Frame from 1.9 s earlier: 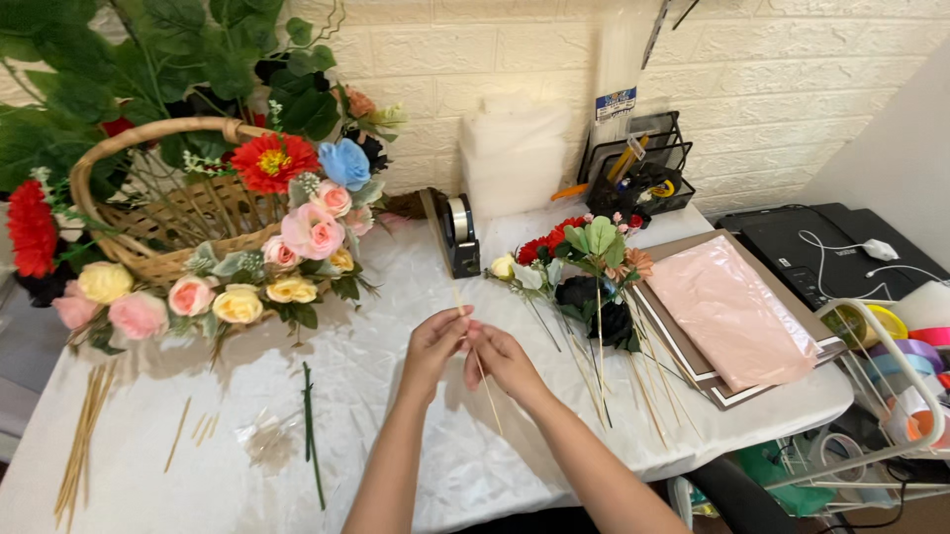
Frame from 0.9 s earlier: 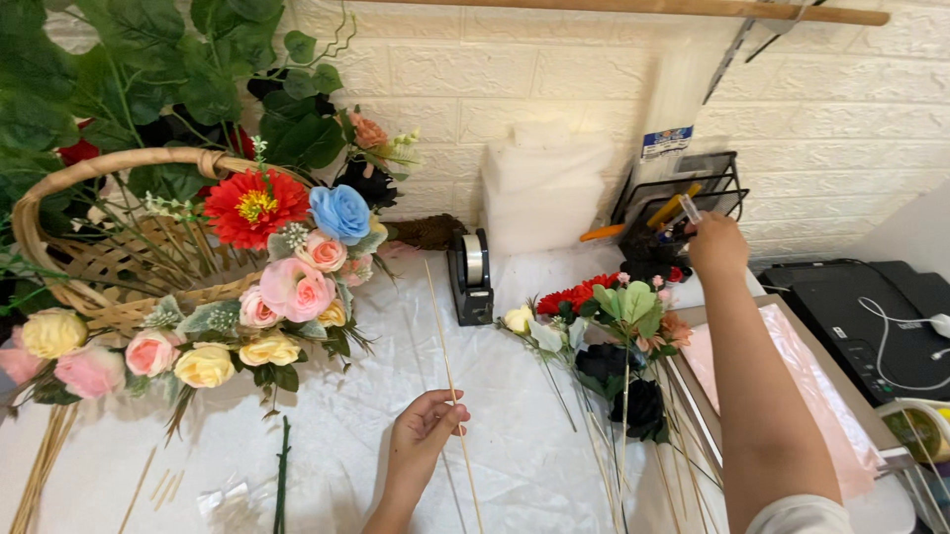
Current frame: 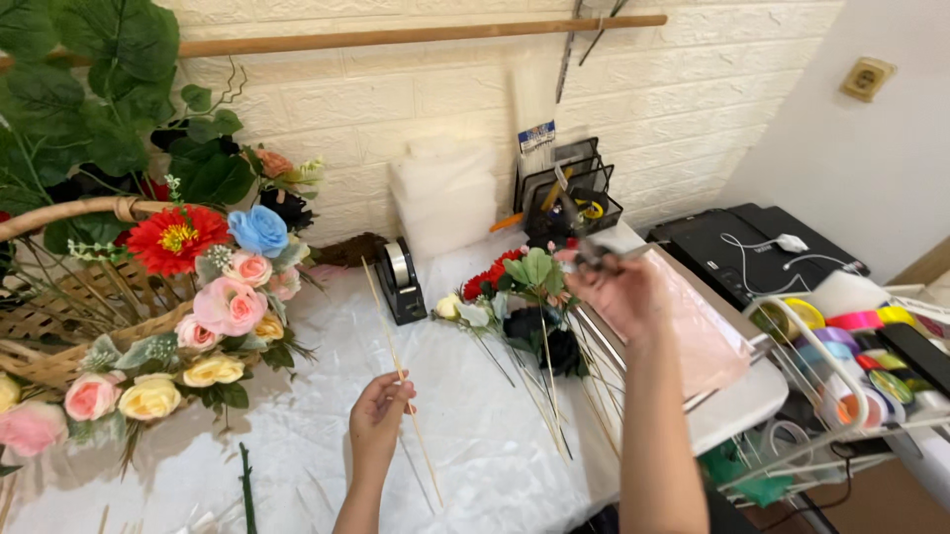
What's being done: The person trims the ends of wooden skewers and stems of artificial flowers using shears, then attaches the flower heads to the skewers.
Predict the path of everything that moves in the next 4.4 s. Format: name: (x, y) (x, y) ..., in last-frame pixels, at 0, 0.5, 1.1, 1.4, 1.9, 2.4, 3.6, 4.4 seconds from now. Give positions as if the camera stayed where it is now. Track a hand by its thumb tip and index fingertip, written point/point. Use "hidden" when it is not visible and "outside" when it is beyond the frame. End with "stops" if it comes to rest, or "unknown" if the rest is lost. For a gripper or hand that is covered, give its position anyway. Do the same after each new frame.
long taped wooden skewer: (401, 377) (382, 356) (365, 379) (380, 383) (383, 382) (397, 383) (386, 388) (373, 394)
black-handled scissors: (601, 260) (447, 395) (428, 455) (428, 455) (428, 453) (431, 452) (429, 461) (459, 453)
left hand: (408, 384)/(406, 377) (387, 373)/(388, 364) (370, 383)/(371, 383) (385, 389)/(369, 377) (391, 410)/(374, 370) (405, 405)/(406, 410) (400, 427)/(401, 426) (323, 357)/(326, 348)
right hand: (598, 271)/(580, 239) (440, 417)/(441, 372) (418, 491)/(421, 430) (417, 480)/(415, 427) (422, 479)/(418, 425) (423, 475)/(422, 418) (415, 487)/(418, 427) (490, 454)/(437, 444)

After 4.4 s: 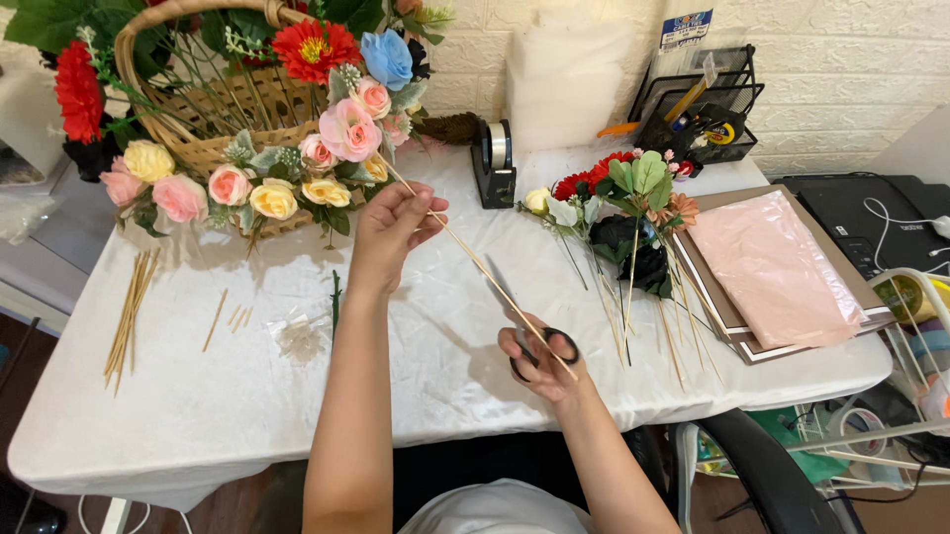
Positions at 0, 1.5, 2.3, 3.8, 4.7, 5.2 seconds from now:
black-handled scissors: (522, 323) (492, 316) (488, 316) (499, 322) (520, 326) (520, 326)
left hand: (424, 193)/(426, 189) (486, 292)/(473, 262) (489, 297)/(474, 266) (487, 296)/(478, 268) (477, 290)/(472, 277) (472, 289)/(470, 279)
right hand: (552, 331)/(503, 312) (484, 337)/(492, 301) (475, 341)/(491, 303) (477, 344)/(494, 302) (482, 270)/(480, 260) (474, 270)/(472, 271)

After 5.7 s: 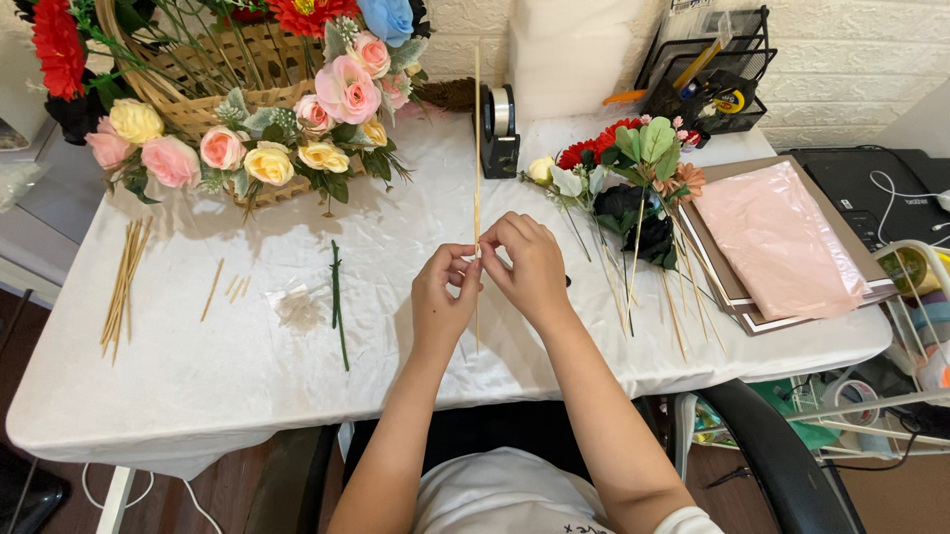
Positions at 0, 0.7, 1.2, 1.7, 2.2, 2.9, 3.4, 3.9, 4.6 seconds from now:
long taped wooden skewer: (477, 215) (485, 225) (478, 228) (485, 228) (473, 203) (476, 196) (480, 202) (476, 203) (473, 206)
black-handled scissors: (545, 285) (545, 285) (545, 285) (532, 270) (534, 280) (527, 296) (520, 286) (507, 282) (508, 295)
left hand: (476, 263)/(476, 251) (476, 274)/(473, 263) (476, 273)/(474, 263) (480, 278)/(478, 267) (471, 247)/(469, 236) (474, 240)/(475, 239) (478, 252)/(479, 250) (477, 256)/(479, 253) (473, 259)/(475, 253)
right hand: (482, 245)/(482, 246) (497, 247)/(506, 253) (499, 294)/(498, 290) (520, 277)/(518, 261) (534, 314)/(536, 280) (488, 311)/(491, 259) (485, 309)/(492, 263) (488, 320)/(490, 264) (483, 332)/(489, 272)

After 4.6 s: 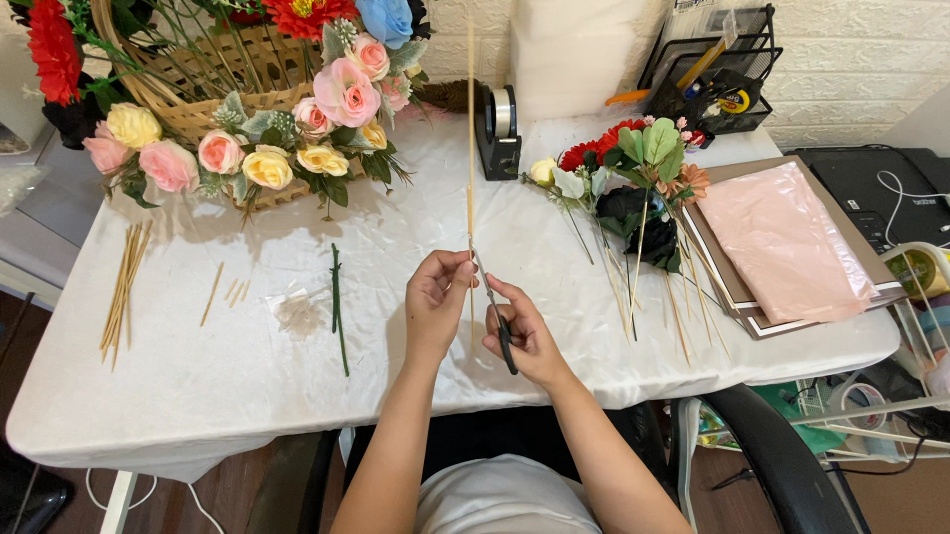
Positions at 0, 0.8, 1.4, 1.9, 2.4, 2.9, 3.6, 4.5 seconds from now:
long taped wooden skewer: (471, 211) (468, 210) (469, 210) (457, 216) (462, 217) (456, 219) (450, 217) (471, 230)
left hand: (471, 264)/(473, 258) (471, 258)/(472, 255) (475, 264)/(477, 262) (466, 265)/(471, 264) (467, 265)/(466, 263) (463, 266)/(465, 269) (459, 264)/(459, 269) (454, 272)/(458, 269)
right hand: (482, 338)/(487, 277) (479, 338)/(487, 277) (479, 341)/(488, 278) (484, 338)/(481, 283) (482, 345)/(483, 289) (479, 343)/(478, 289) (473, 341)/(476, 285) (507, 348)/(497, 293)

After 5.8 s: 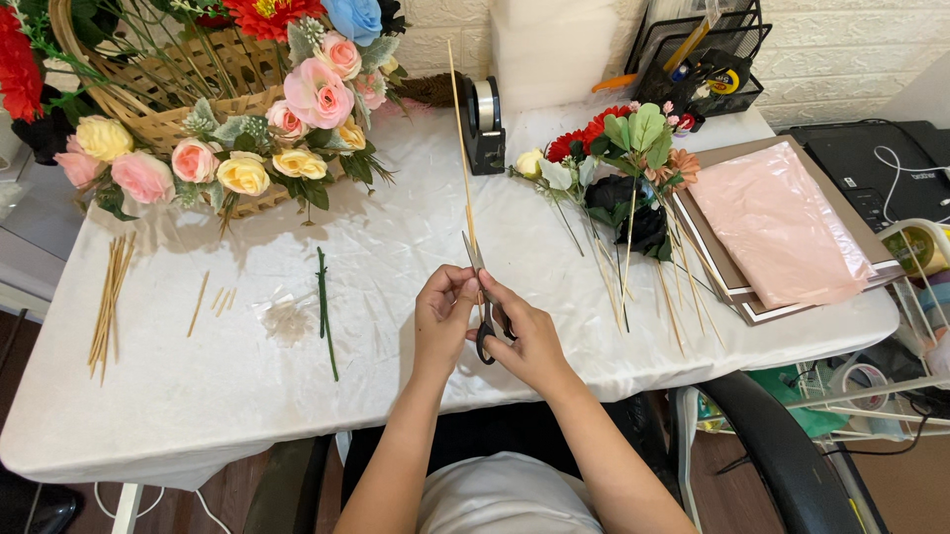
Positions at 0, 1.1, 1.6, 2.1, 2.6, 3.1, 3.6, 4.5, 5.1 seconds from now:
long taped wooden skewer: (471, 223) (482, 227) (470, 227) (482, 238) (478, 239) (469, 239) (468, 242) (437, 217) (451, 199)
black-handled scissors: (484, 300) (485, 303) (485, 304) (486, 305) (483, 306) (484, 310) (477, 307) (498, 278) (484, 262)
left hand: (473, 280)/(475, 280) (482, 285)/(484, 290) (467, 284)/(470, 284) (478, 294)/(485, 297) (475, 295)/(482, 300) (469, 296)/(476, 300) (453, 290)/(465, 297) (434, 253)/(439, 243) (441, 225)/(448, 226)
right hand: (470, 338)/(480, 274) (474, 340)/(489, 278) (473, 344)/(480, 279) (472, 346)/(485, 280) (480, 342)/(486, 281) (472, 351)/(478, 284) (481, 341)/(477, 293) (496, 307)/(500, 254) (494, 277)/(490, 250)

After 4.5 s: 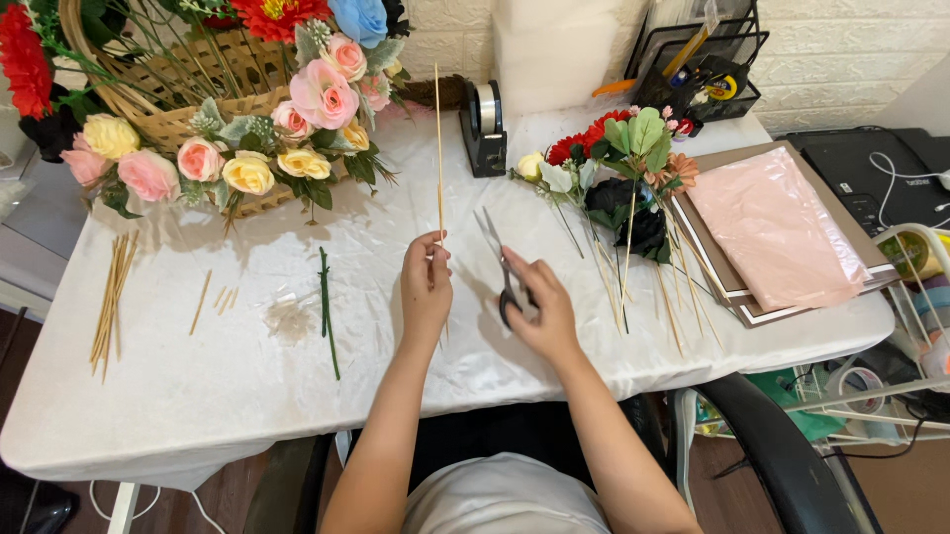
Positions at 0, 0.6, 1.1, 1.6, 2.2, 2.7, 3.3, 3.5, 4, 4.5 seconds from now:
long taped wooden skewer: (441, 215) (455, 198) (481, 204) (487, 219) (499, 224) (492, 212) (481, 221) (478, 224) (481, 223) (492, 221)
black-handled scissors: (505, 271) (490, 258) (490, 271) stops
left hand: (438, 251)/(442, 241) (444, 223)/(451, 225) (467, 232)/(469, 237) (473, 239)/(471, 241) (473, 237)/(469, 237) (485, 231)/(484, 226) (479, 232)/(479, 236) (476, 230)/(474, 234) (477, 233)/(476, 238) (459, 236)/(460, 222)
right hand: (499, 305)/(503, 252) (496, 276)/(493, 249) (475, 219)/(471, 219) (478, 233)/(476, 231) (488, 235)/(487, 238) (483, 242)/(479, 244) (490, 239)/(482, 243) (487, 240)/(478, 243) (492, 236)/(489, 240) (497, 228)/(487, 230)

